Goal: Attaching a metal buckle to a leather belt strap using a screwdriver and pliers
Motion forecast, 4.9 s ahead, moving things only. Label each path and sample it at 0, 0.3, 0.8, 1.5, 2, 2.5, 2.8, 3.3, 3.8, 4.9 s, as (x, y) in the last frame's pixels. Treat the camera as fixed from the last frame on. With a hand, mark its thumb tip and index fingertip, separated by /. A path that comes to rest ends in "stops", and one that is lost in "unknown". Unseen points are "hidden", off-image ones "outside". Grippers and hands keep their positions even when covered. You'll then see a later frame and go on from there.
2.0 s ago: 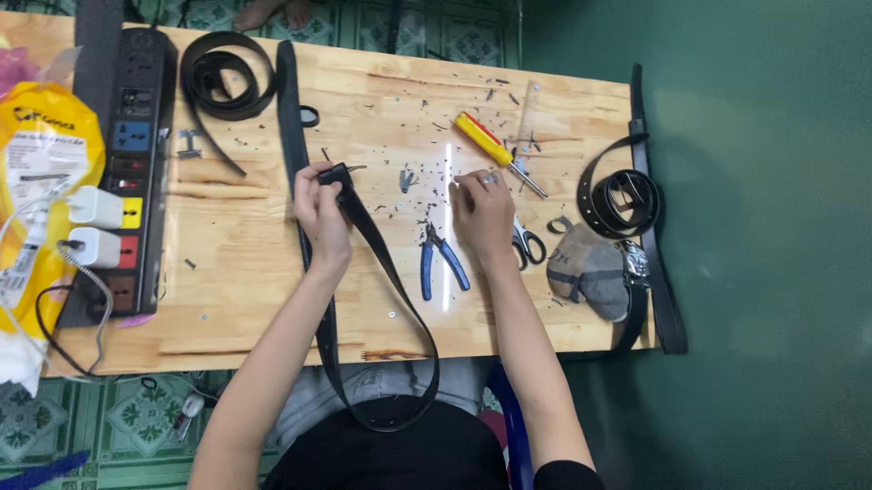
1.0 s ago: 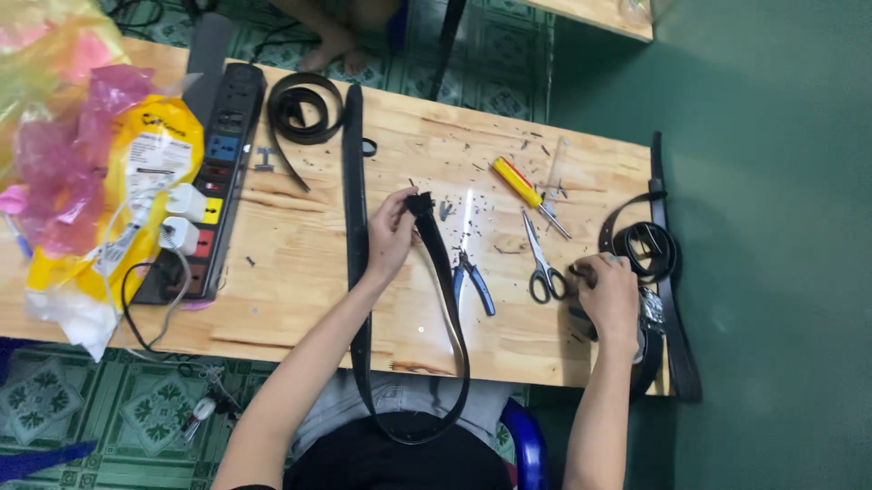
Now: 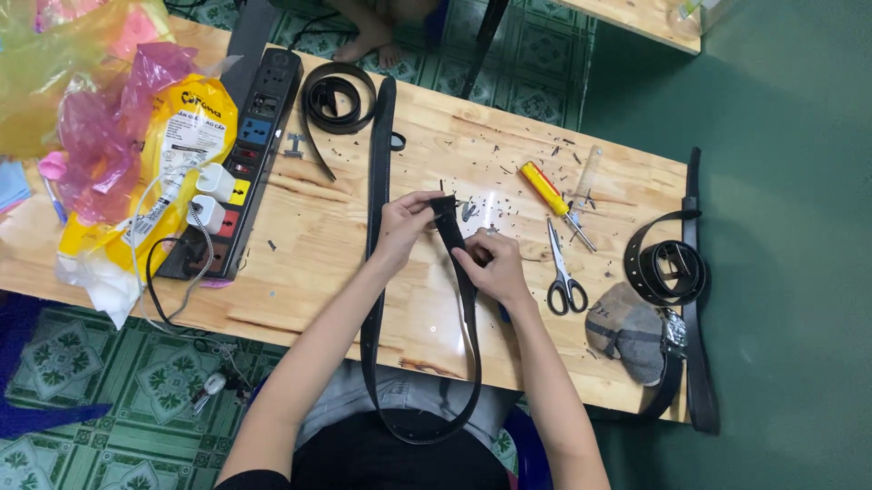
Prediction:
small black belt keeper loop: (481, 255) (484, 256) (489, 257) (496, 260) (520, 234) (494, 257) (483, 254) (464, 248) (464, 240) (451, 250)
left hand: (440, 214)/(443, 193) (442, 215)/(447, 197) (440, 227)/(448, 212) (452, 228)/(448, 199) (451, 221)/(443, 190) (449, 230)/(448, 202) (445, 208)/(449, 196) (446, 211)/(444, 194) (455, 224)/(448, 194) (451, 215)/(440, 192)
right hand: (457, 249)/(465, 255) (457, 253)/(462, 258) (457, 258)/(457, 256) (461, 254)/(465, 257) (501, 229)/(522, 224) (468, 240)/(473, 241) (482, 249)/(458, 219) (468, 241)/(459, 237) (474, 241)/(468, 228) (447, 257)/(455, 240)

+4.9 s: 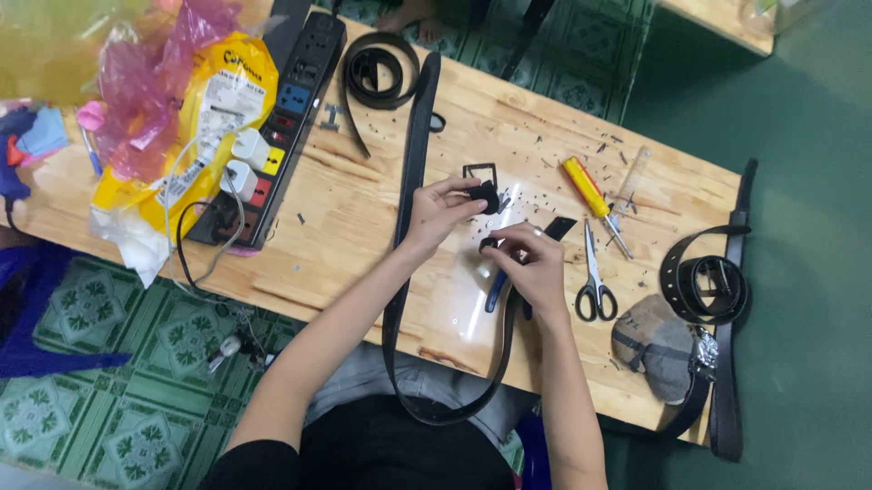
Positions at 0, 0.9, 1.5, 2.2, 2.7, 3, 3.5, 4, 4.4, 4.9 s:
metal belt buckle: (481, 188) (485, 189) (488, 193) (490, 199) (487, 199) (488, 197) (491, 198) (495, 198) (497, 210) (499, 214)
small black belt keeper loop: (488, 244) (506, 224) (507, 228) (499, 224) (497, 224) (504, 224) (509, 227) stops
left hand: (488, 205)/(479, 180) (489, 209)/(482, 181) (487, 205)/(485, 188) (490, 212)/(487, 195) (491, 216)/(485, 199) (494, 222)/(487, 204) (499, 229)/(490, 211) (492, 206)/(473, 195) (501, 219)/(491, 204) (498, 217)/(492, 187)
right hand: (481, 250)/(492, 233) (504, 231)/(507, 223) (501, 229)/(504, 230) (502, 233)/(499, 236) (495, 236)/(503, 224) (506, 228)/(515, 218) (507, 231)/(522, 220) (510, 234)/(522, 226) (519, 234)/(528, 224) (517, 238)/(526, 224)

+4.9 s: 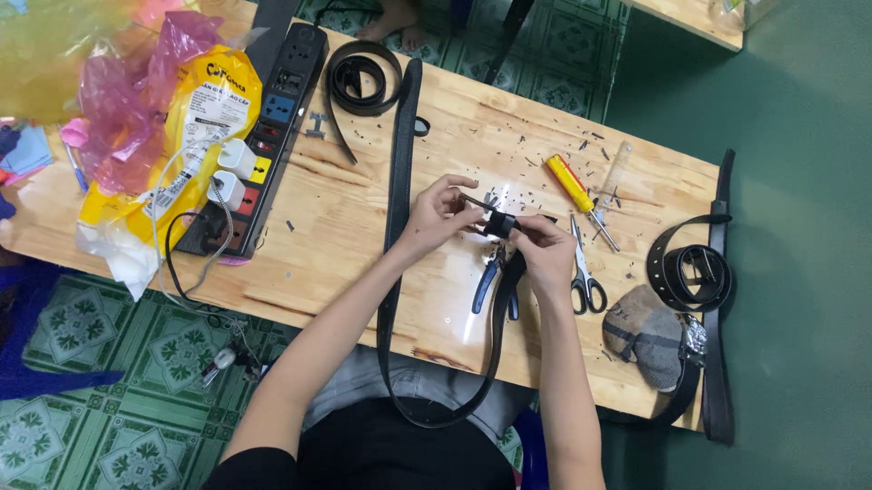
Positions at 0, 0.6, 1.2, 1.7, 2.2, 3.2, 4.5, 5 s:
metal belt buckle: (485, 212) (479, 226) (477, 230) (489, 226) (492, 224) (492, 212) (463, 181) (460, 183)
small black belt keeper loop: (501, 225) (497, 233) (494, 237) (500, 227) (497, 227) (493, 217) (473, 200) (469, 200)
left hand: (484, 214)/(477, 186) (489, 241)/(492, 214) (486, 242)/(490, 217) (502, 239)/(504, 218) (505, 240)/(506, 216) (486, 211)/(494, 196) (471, 201)/(465, 181) (465, 201)/(462, 181)
right hand: (505, 235)/(513, 221) (496, 241)/(500, 228) (496, 244)/(502, 229) (501, 231)/(511, 218) (502, 232)/(508, 220) (495, 229)/(507, 217) (509, 233)/(531, 226) (497, 236)/(521, 199)

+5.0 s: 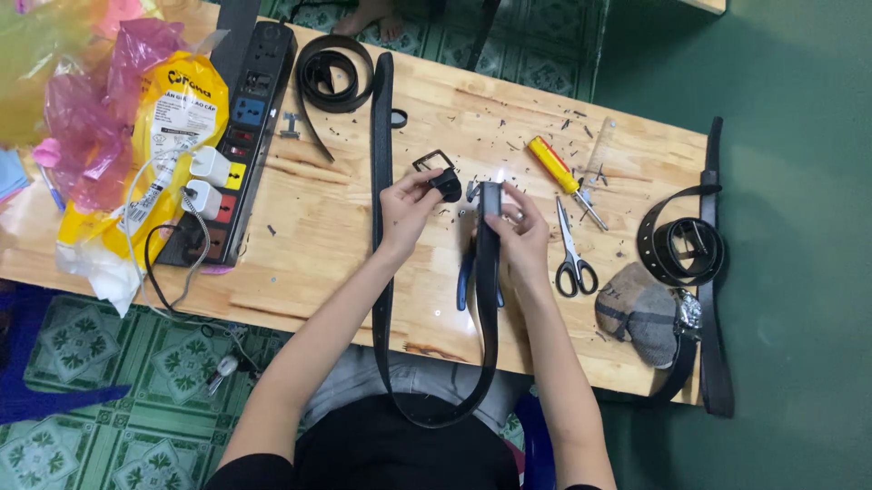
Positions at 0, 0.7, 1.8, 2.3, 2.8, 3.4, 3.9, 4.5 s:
metal belt buckle: (439, 173) (449, 177) (452, 177) (456, 177) (454, 170) stops
left hand: (446, 191)/(441, 171) (453, 197)/(453, 175) (449, 196)/(455, 176) (458, 195)/(457, 176) (463, 203)/(456, 175) stops
right hand: (479, 224)/(501, 185) (467, 223)/(474, 192) (465, 222)/(470, 195) (467, 222)/(476, 193) (466, 220)/(475, 193) (468, 218)/(477, 192) (473, 215)/(481, 193) (466, 219)/(474, 194)

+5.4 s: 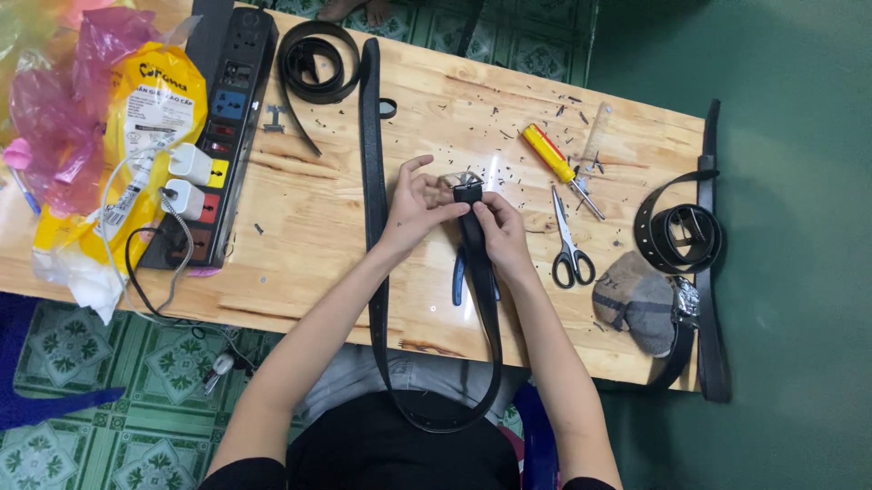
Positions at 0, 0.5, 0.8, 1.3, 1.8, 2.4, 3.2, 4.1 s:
metal belt buckle: (465, 184) (470, 189) (470, 188) (460, 189) (427, 163) (428, 162) (433, 167) (438, 169)
yellow and red screwdriver: (560, 166) (560, 166) (560, 166) (560, 166) (558, 165) (566, 165) (614, 199) (603, 191)
left hand: (465, 207)/(430, 159) (468, 209)/(469, 179) (467, 211)/(467, 180) (460, 205)/(459, 177) (427, 179)/(433, 183) (427, 179)/(438, 173) (431, 187)/(445, 183) (438, 190)/(452, 180)
right hand: (477, 200)/(467, 199) (479, 196)/(469, 198) (480, 199)/(475, 202) (475, 202)/(474, 197) (561, 192)/(575, 173) (578, 186)/(582, 166) (602, 189)/(580, 192) (589, 185)/(570, 191)

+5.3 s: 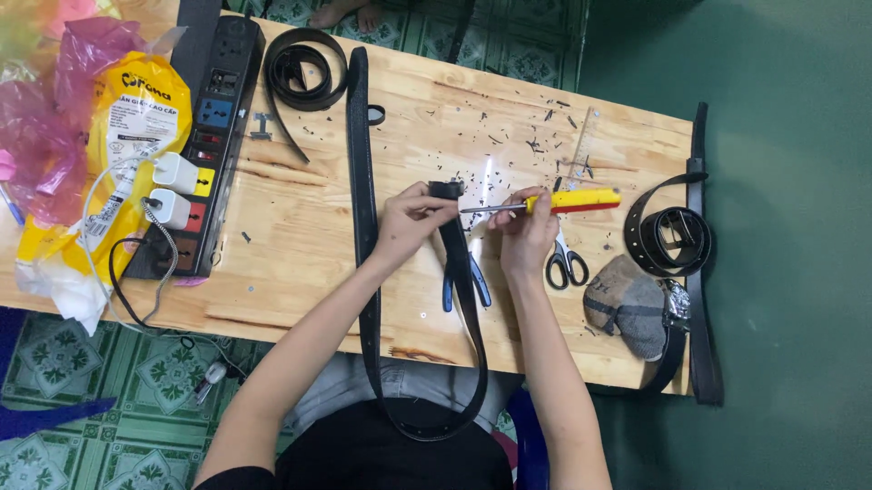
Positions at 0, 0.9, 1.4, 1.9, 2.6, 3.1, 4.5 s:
long black leather belt strap: (428, 429) (426, 424) (424, 424) (422, 426) (425, 428) (428, 429) (380, 396)
metal belt buckle: (447, 189) (447, 182) (440, 176) (433, 178) (431, 181) (419, 177) (409, 159)
yellow and red screwdriver: (548, 204) (516, 227) (528, 220) (536, 229) (511, 241) (486, 181) (453, 144)
left hand: (454, 210)/(453, 197) (431, 189)/(438, 185) (442, 194)/(443, 180) (445, 201)/(438, 182) (441, 203)/(440, 183) (441, 206)/(435, 183) (433, 188)/(426, 170)
right hand: (548, 197)/(521, 198) (499, 216)/(494, 212) (514, 209)/(520, 194) (511, 213)/(532, 194) (479, 224)/(505, 206) (449, 185)/(495, 129) (451, 159)/(461, 126)

